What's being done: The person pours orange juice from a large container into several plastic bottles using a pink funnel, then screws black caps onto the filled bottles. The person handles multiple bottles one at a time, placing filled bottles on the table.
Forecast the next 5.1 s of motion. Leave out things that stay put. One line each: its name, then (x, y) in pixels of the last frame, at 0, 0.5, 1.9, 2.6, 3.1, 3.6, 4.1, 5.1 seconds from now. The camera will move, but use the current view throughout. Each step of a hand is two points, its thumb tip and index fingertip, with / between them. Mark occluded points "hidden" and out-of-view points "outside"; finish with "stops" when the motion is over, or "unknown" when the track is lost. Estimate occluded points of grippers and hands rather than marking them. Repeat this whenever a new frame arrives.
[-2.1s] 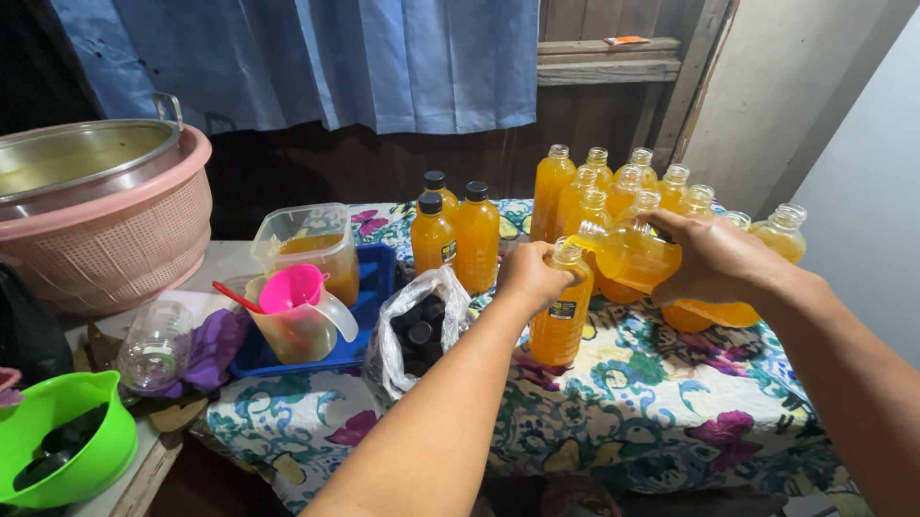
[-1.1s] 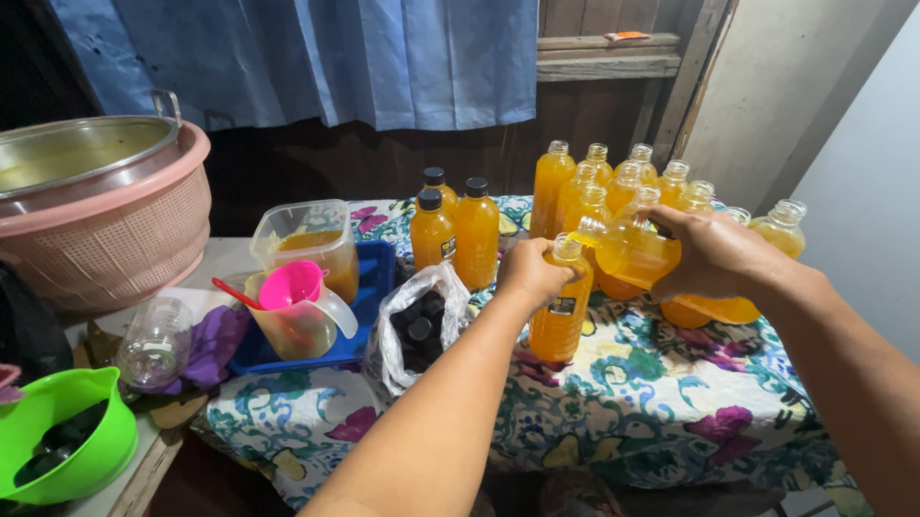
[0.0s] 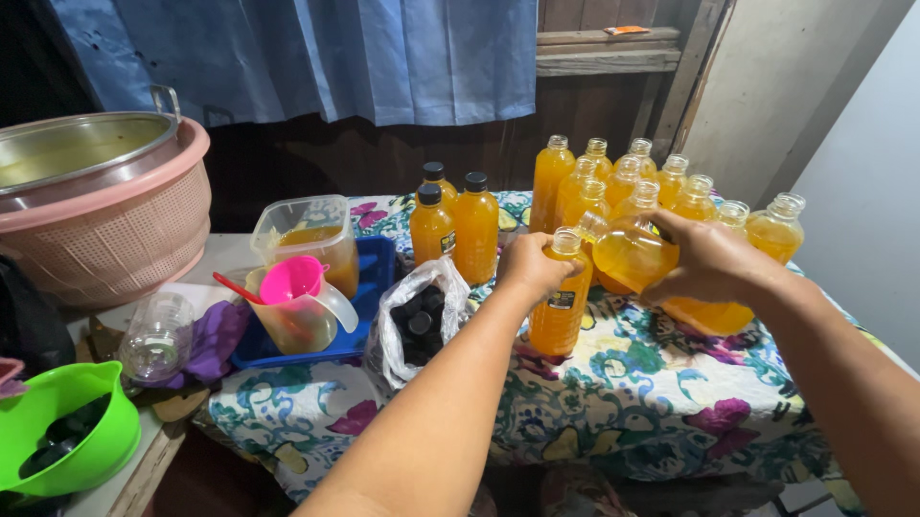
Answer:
partly filled orange juice bottle: (660, 269) (644, 286) (646, 302) stops
left hand: (582, 266)/(561, 247) (586, 257)/(559, 238) (432, 316)/(424, 296) (444, 293)/(429, 286) (570, 220)/(556, 202) (570, 273)/(551, 240) (571, 271)/(558, 246) (572, 274)/(557, 245)
right hand: (642, 304)/(640, 217) (621, 300)/(672, 246) (479, 342)/(473, 333) (497, 306)/(493, 286) (555, 241)/(564, 212) (563, 234)/(564, 207) (567, 243)/(561, 214) (563, 238)/(550, 219)

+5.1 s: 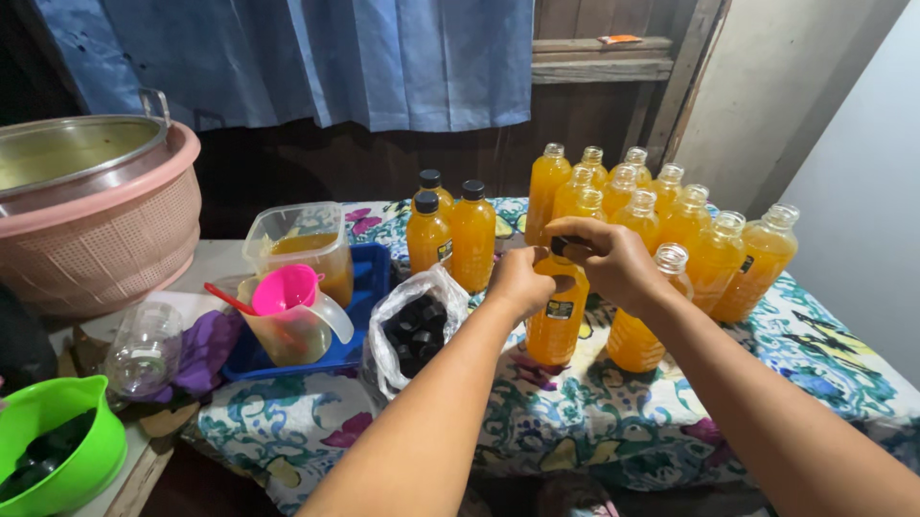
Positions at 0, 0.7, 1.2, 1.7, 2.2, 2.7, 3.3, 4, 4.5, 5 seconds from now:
partly filled orange juice bottle: (645, 313) (645, 313) (645, 313) (645, 313) (645, 313) (645, 313) (635, 308) (535, 311) stops
full orange juice bottle: (556, 304) (554, 307) (561, 301) (508, 282) (468, 263) (481, 262) stops
full orange juice bottle: (585, 210) (585, 210) (585, 210) (585, 210) (585, 210) (585, 210) (585, 210) (585, 210) (585, 210) (577, 239)
black bottle cap: (563, 244) (563, 246) (568, 241) (514, 229) (471, 213) (479, 216) stops
left hand: (572, 284)/(555, 254) (570, 285)/(558, 260) (557, 359)/(541, 320) (520, 400)/(514, 386) (512, 398)/(501, 385) (516, 398)/(506, 386) (540, 405)/(517, 360) (538, 399)/(507, 347) (559, 340)/(494, 289) (557, 337)/(522, 297)
right hand: (564, 247)/(550, 228) (557, 248)/(561, 214) (567, 291)/(585, 265) (508, 289)/(522, 257) (472, 271)/(482, 239) (582, 302)/(626, 259) (619, 339)/(647, 318) (527, 360)/(554, 324) (587, 231)/(626, 201) (561, 238)/(603, 204)

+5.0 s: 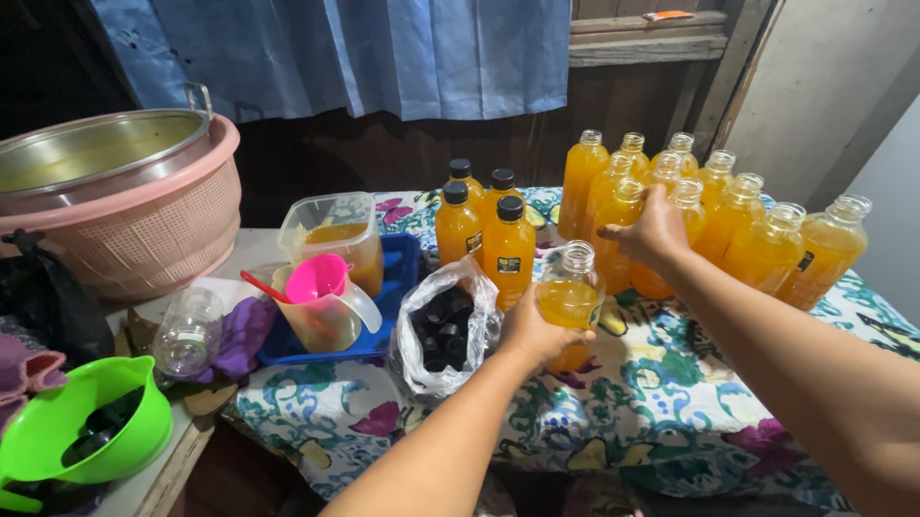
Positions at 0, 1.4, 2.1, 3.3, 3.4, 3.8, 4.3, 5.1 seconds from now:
partly filled orange juice bottle: (568, 306) (621, 337) (680, 311) (682, 323) stops
full orange juice bottle: (615, 237) (594, 267) (586, 281) (564, 303) (564, 306) (561, 311) (554, 313) (554, 313)
left hand: (593, 337)/(556, 294) (567, 296)/(552, 273) (613, 281)/(571, 247) (587, 295)/(538, 251) (588, 297)/(539, 253) (583, 301)/(537, 259) (513, 285)/(504, 263) (452, 354)/(462, 343)
right hand: (600, 232)/(647, 196) (613, 354)/(625, 293) (656, 323)/(690, 276) (657, 333)/(703, 277) (656, 334)/(703, 278) (660, 312)/(732, 267) (604, 289)/(599, 268) (461, 361)/(458, 352)

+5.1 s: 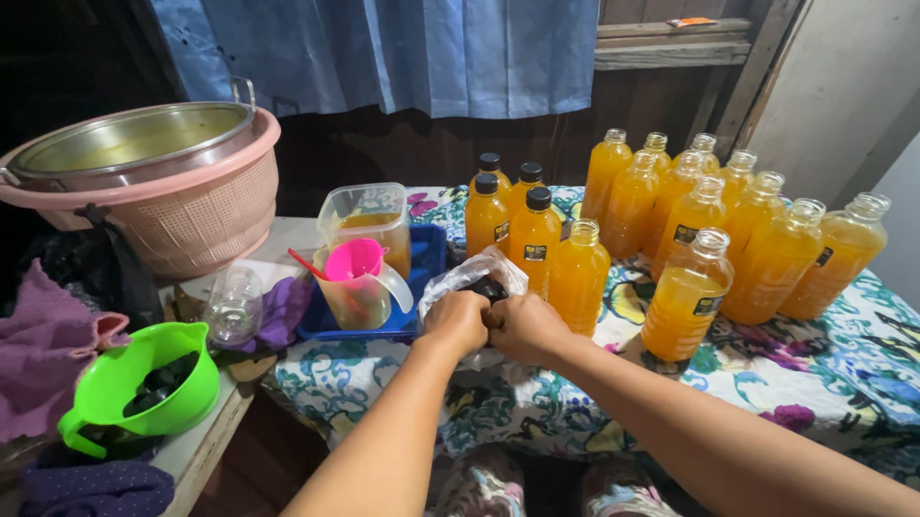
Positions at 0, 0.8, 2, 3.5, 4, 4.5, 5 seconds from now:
left hand: (480, 329)/(489, 320) (511, 242)/(512, 242) (599, 251)/(581, 217) stops
right hand: (489, 334)/(486, 326) (525, 264)/(516, 233) (592, 231)/(592, 207) (582, 221)/(578, 197) (580, 232)/(589, 213) (577, 235)/(582, 208) (603, 272)/(620, 242)

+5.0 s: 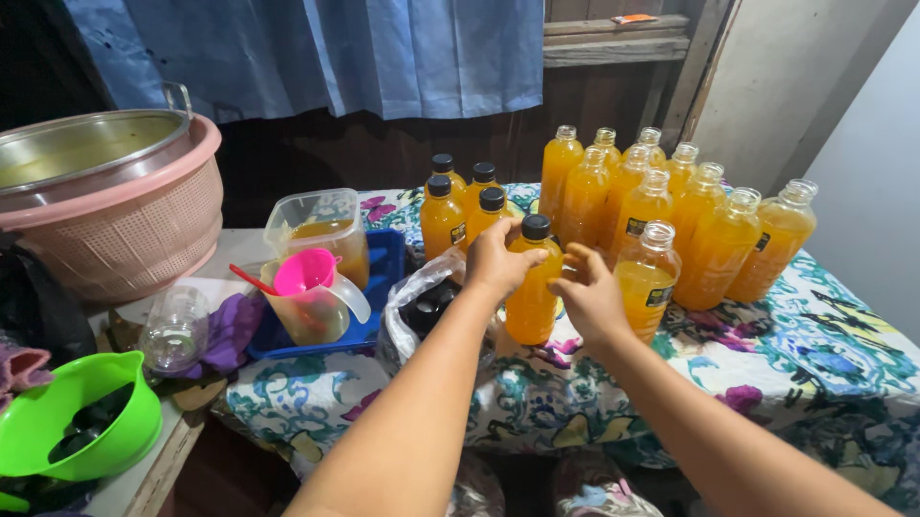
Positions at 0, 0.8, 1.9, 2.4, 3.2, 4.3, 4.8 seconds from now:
full orange juice bottle: (532, 283) (534, 278) (528, 233) (521, 226) (527, 222) stops
black bottle cap: (536, 225) (536, 222) (529, 186) (518, 180) (529, 172) stops
left hand: (545, 254)/(527, 224) (526, 259)/(495, 250) (543, 300)/(517, 326) (545, 300)/(522, 332) (575, 331)/(536, 327) (658, 272)/(611, 233) (655, 267)/(610, 232)
right hand: (554, 272)/(569, 242) (538, 280)/(558, 241) (526, 272)/(552, 251) (527, 274)/(526, 259) (609, 339)/(612, 335) (713, 253)/(749, 241) (696, 253)/(753, 243)

